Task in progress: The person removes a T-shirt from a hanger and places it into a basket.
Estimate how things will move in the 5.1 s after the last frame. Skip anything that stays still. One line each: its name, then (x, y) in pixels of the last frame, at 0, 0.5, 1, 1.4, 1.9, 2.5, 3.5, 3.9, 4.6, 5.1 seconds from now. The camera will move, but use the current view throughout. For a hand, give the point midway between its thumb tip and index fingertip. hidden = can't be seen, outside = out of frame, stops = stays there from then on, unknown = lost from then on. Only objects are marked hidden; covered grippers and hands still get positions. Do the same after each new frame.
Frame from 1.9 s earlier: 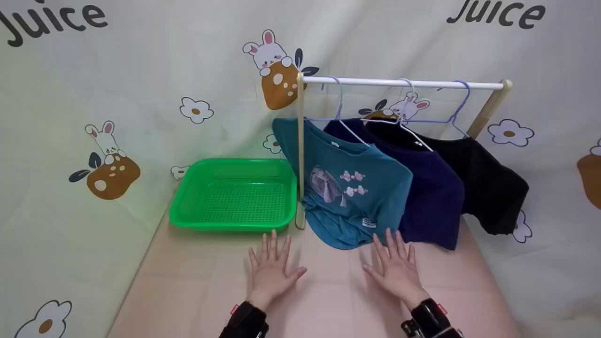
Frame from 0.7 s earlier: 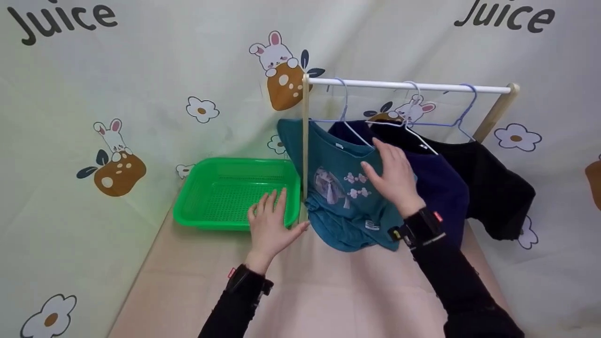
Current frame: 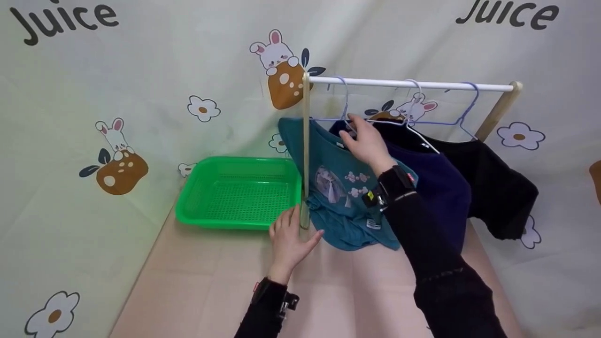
teal T-shirt: (346, 188) (354, 183) (367, 182) (369, 198) (364, 218) (360, 222) (357, 222) (353, 226) (351, 227) (347, 229)
blue wire hanger: (345, 121) (359, 116) (379, 117) (389, 156) (376, 202) (365, 225) (376, 223) (379, 217) (362, 213) (362, 195)
left hand: (307, 220) (320, 228) (327, 233) (323, 230) (314, 224) (317, 227) (300, 226) (290, 221) (301, 233) (311, 246)
right hand: (341, 126) (351, 113) (371, 117) (381, 157) (372, 202) (362, 227) (379, 223) (391, 218) (376, 214) (379, 195)

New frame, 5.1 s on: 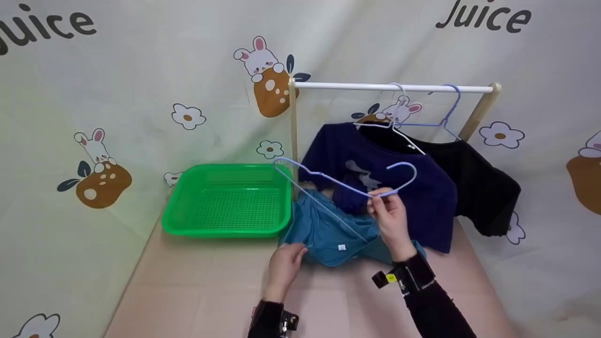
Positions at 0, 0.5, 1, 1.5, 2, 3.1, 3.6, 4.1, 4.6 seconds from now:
blue wire hanger: (352, 199) (357, 179) (372, 160) (364, 139) (349, 123) (336, 138) stops
left hand: (303, 252) (303, 257) (298, 254) (294, 253) (295, 255) (304, 257) (314, 254) (315, 255) (311, 259)
right hand: (368, 198) (376, 182) (388, 162) (371, 134) (350, 112) (335, 127) (345, 140) (349, 162) (354, 187)

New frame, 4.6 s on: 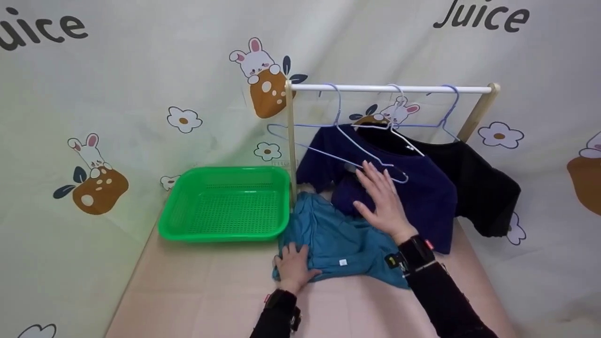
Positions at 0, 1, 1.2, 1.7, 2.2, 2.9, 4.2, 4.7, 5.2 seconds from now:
teal T-shirt: (341, 243) (327, 233) (301, 217) (230, 156) (237, 192) (240, 209) (234, 210) stops
navy T-shirt: (404, 185) (404, 185) (404, 185) (404, 185) (404, 185) (404, 185) (404, 185) (386, 184) (387, 187)
white wire hanger: (391, 131) (391, 131) (391, 131) (391, 131) (391, 131) (391, 131) (392, 128) (388, 127) (405, 133)
left hand: (310, 262) (284, 204) (263, 182) (193, 125) (206, 159) (226, 199) (267, 227) (292, 239) (307, 246)
right hand: (353, 189) (380, 219) (387, 218) (402, 217) (406, 216) (414, 183) (388, 133) (387, 129) (400, 137)

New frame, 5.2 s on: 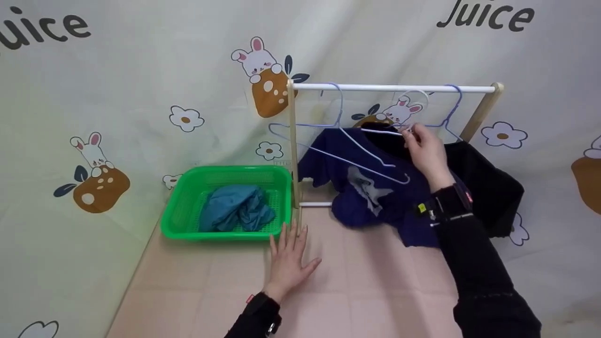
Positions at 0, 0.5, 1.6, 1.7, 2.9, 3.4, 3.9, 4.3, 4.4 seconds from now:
navy T-shirt: (387, 188) (379, 198) (371, 222) (370, 222) (363, 227) (363, 229) (361, 233) stops
white wire hanger: (406, 133) (416, 165) (380, 228) (375, 231) (379, 232) (374, 227) (368, 217) (366, 205) (367, 201)
left hand: (309, 245) (311, 248) (323, 238) (323, 237) (300, 235) (297, 236) (306, 244) (310, 254) (310, 257)
right hand: (403, 136) (412, 167) (375, 231) (371, 233) (381, 234) (387, 228) (382, 216) (383, 205) (385, 201)

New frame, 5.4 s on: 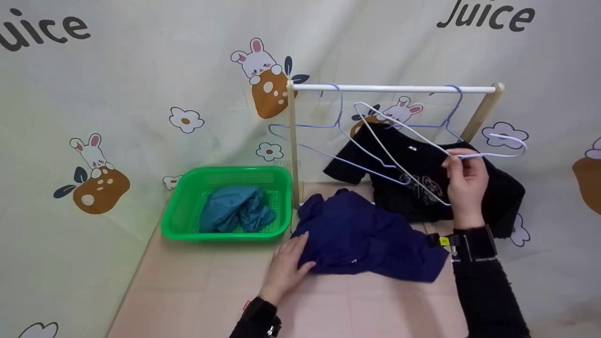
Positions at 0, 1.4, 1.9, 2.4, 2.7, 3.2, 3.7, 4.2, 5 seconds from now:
navy T-shirt: (364, 238) (364, 238) (364, 238) (364, 238) (364, 238) (367, 239) (367, 240) (363, 241) (279, 187)
white wire hanger: (427, 155) (376, 133) (368, 140) (368, 145) stops
left hand: (307, 250) (319, 261) (321, 260) (325, 250) (323, 248) (322, 254) (315, 255) (309, 223) (238, 160)
right hand: (447, 156) (381, 126) (369, 129) (374, 136) (382, 145) (399, 161) (414, 177) (422, 187) (436, 191)

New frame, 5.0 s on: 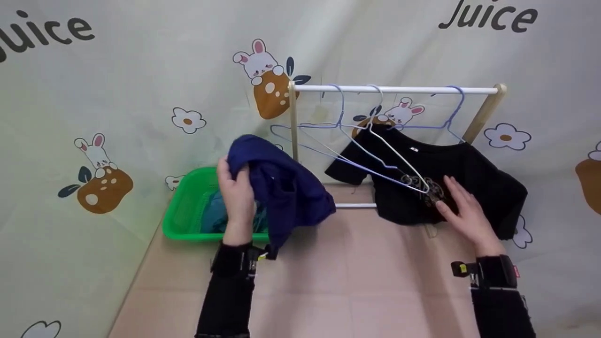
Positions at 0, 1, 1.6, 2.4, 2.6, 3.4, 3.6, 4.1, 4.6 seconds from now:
navy T-shirt: (280, 188) (241, 182) (248, 196) (243, 201) stops
black T-shirt: (438, 178) (438, 178) (438, 178) (438, 178) (438, 178) (438, 178) (438, 178) (427, 183) (427, 184)
left hand: (240, 160) (209, 145) (245, 200) (259, 221) (260, 223) (270, 237) (277, 241) (297, 244) (320, 246)
right hand: (437, 192) (440, 193) (441, 183) (448, 151) (447, 143) (440, 127) (440, 126) (442, 126) (450, 118)

